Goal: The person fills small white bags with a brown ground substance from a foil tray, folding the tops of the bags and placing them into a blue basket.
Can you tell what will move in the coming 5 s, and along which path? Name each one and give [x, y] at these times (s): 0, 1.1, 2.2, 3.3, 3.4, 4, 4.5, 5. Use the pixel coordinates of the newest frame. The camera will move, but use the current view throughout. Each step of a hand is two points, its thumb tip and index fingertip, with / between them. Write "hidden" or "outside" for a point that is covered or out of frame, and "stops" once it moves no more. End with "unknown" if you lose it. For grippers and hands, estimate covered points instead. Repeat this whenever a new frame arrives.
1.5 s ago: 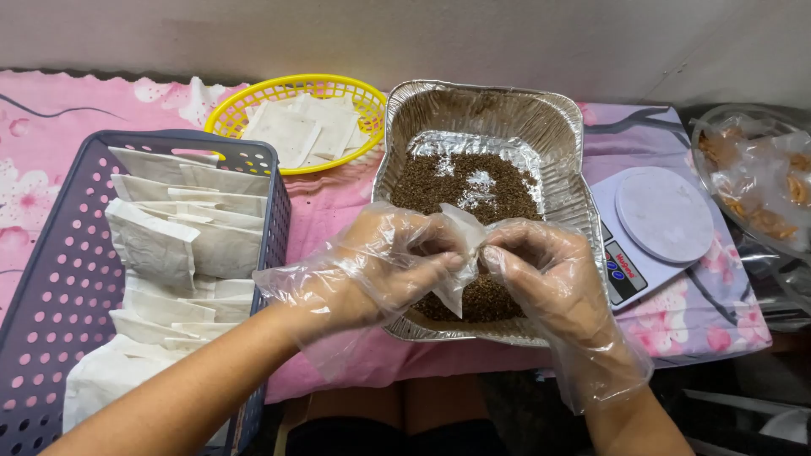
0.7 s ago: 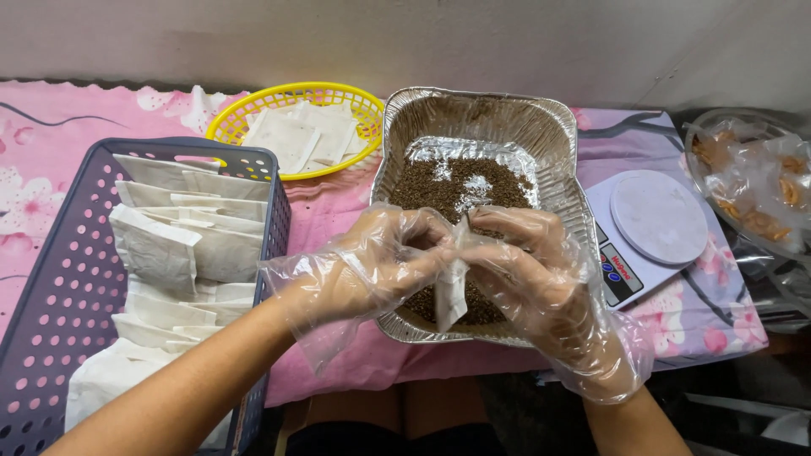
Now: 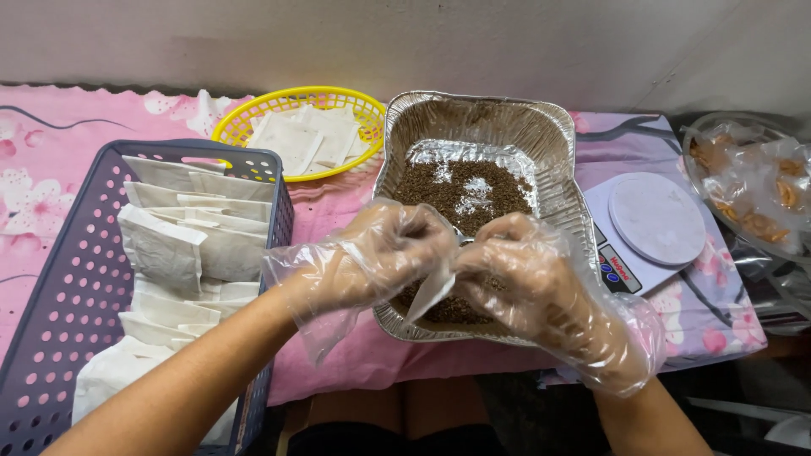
small white bag: [435, 281] [459, 252] [440, 255] [436, 213] [432, 209] [428, 207] [430, 214] [437, 218]
metal spoon: [465, 238] [465, 238] [465, 238] [465, 238] [465, 238] [491, 215] [486, 233] [525, 198]
left hand: [439, 248]/[449, 254] [456, 208]/[446, 216] [438, 216]/[421, 207] [448, 259]/[433, 176] [438, 250]/[436, 188] [430, 253]/[427, 177] [430, 260]/[421, 176] [434, 265]/[428, 175]
right hand: [456, 277]/[458, 261] [483, 240]/[476, 246] [447, 264]/[438, 270] [507, 215]/[494, 206] [510, 209]/[501, 198] [514, 222]/[505, 218] [500, 234]/[488, 224] [567, 205]/[547, 192]

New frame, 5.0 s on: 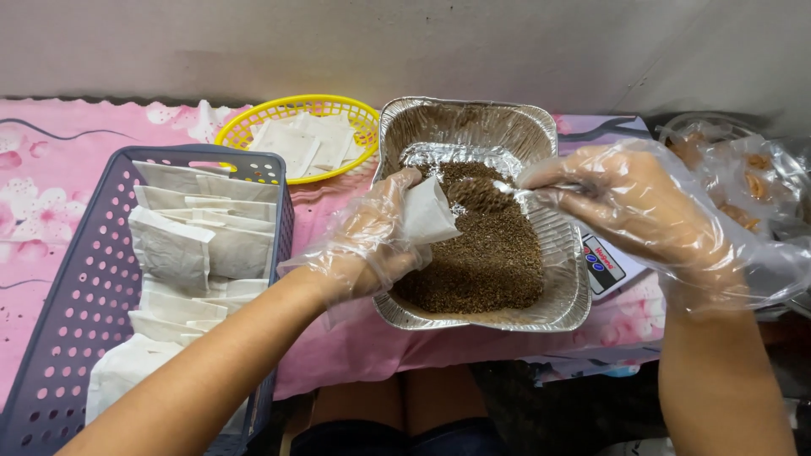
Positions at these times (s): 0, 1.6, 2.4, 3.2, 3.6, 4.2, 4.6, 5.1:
small white bag: [427, 213] [412, 200] [430, 198] [439, 227] [440, 226] [443, 229] [444, 217] [432, 238]
metal spoon: [507, 189] [476, 219] [464, 254] stops
left hand: [425, 257]/[417, 172] [421, 245]/[441, 190] [426, 221]/[439, 178] [420, 201]/[437, 190] [417, 200]/[435, 190] [414, 205]/[433, 197] [405, 185]/[424, 177] [412, 219]/[418, 211]
right hand: [545, 194]/[527, 183] [540, 218]/[513, 206] [465, 185]/[453, 179] [465, 193]/[456, 180] [481, 205]/[470, 191] [474, 210]/[454, 188] [472, 200]/[461, 195] [466, 216]/[460, 214]

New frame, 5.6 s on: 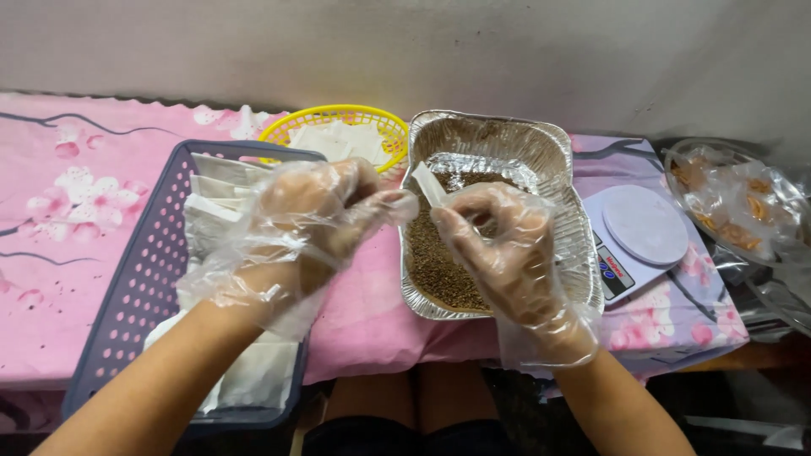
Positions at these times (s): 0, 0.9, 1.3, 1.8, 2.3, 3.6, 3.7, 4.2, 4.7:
small white bag: [431, 189] [254, 232] [216, 273] [233, 253] [260, 254] [278, 259] stops
left hand: [403, 199]/[371, 209] [260, 248]/[272, 255] [202, 262]/[223, 260] [226, 275]/[233, 231] [241, 253]/[238, 252] [246, 224]/[240, 223] [255, 211]/[250, 209] [320, 130]/[299, 135] [309, 136]/[303, 136]
right hand: [441, 212]/[443, 220] [237, 280]/[221, 267] [227, 266]/[207, 209] [219, 245]/[228, 247] [268, 238]/[275, 240] [281, 220]/[299, 214] [296, 196]/[304, 193] [362, 149]/[358, 147] [344, 159]/[344, 149]

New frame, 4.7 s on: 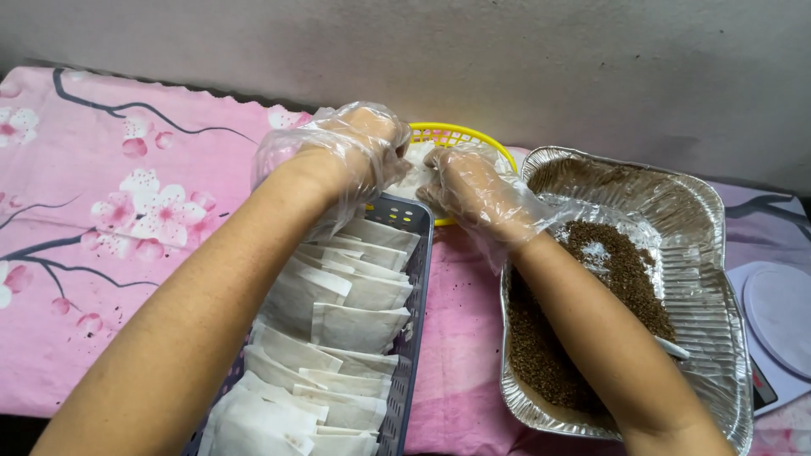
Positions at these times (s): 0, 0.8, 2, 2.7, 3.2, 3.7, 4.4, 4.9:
small white bag: hidden [540, 235] [601, 318] [588, 330] [581, 342] [585, 348] [587, 352] [586, 354]
left hand: [399, 172]/[391, 168] [511, 210]/[508, 196] [585, 317]/[561, 309] [604, 335]/[583, 318] [591, 334]/[576, 324] [586, 338]/[576, 323] [588, 344]/[581, 323] [590, 344]/[581, 327]
right hand: [425, 186]/[424, 172] [571, 257]/[572, 258] [620, 351]/[619, 332] [613, 355]/[596, 333] [611, 349]/[591, 337] [617, 348]/[596, 342] [616, 349]/[599, 353] [615, 350]/[599, 356]

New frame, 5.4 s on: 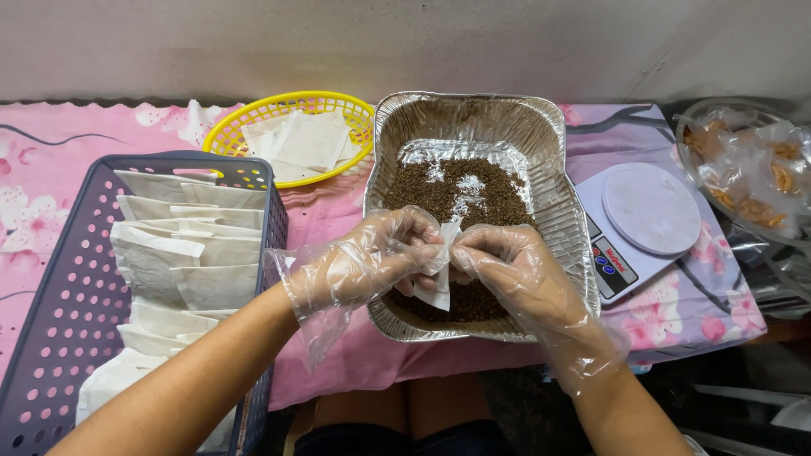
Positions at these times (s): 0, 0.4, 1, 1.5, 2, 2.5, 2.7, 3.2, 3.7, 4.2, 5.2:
small white bag: [437, 265] [436, 268] [438, 271] [434, 276] [439, 276] [446, 269] [441, 269] [441, 270] [450, 278] [444, 283] [450, 285]
left hand: [438, 256]/[438, 246] [439, 253]/[438, 246] [443, 253]/[443, 253] [444, 253]/[438, 253] [447, 254]/[440, 256] [445, 255]/[443, 256] [443, 239]/[445, 250] [438, 254]/[446, 255] [445, 263]/[448, 264] [447, 260]/[447, 262] [446, 273]/[455, 276]

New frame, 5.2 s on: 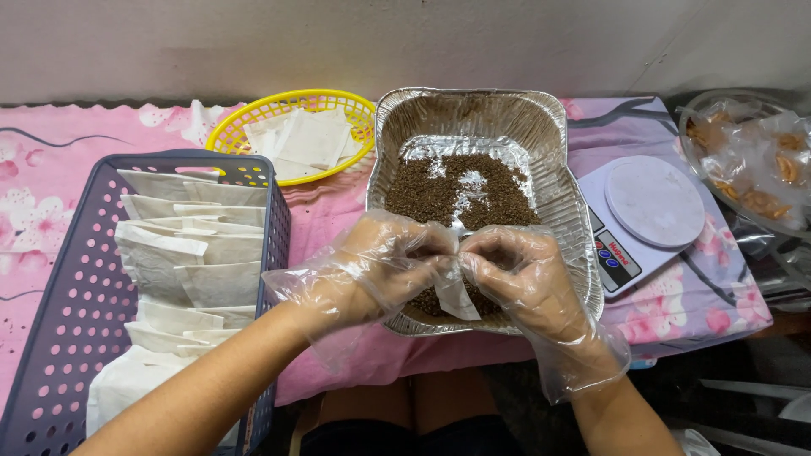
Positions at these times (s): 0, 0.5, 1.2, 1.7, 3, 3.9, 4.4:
small white bag: [452, 279] [452, 284] [446, 271] [448, 270] [423, 290] [449, 228] [447, 230]
left hand: [448, 266]/[457, 269] [452, 261]/[456, 261] [449, 240]/[448, 244] [451, 246]/[449, 252] [442, 252]/[448, 255] [453, 258]/[439, 203] [449, 265]/[430, 167]
right hand: [462, 258]/[457, 259] [469, 262]/[465, 266] [464, 254]/[458, 248] [461, 266]/[455, 262] [443, 289]/[440, 277] [444, 253]/[417, 230] [478, 248]/[450, 229]

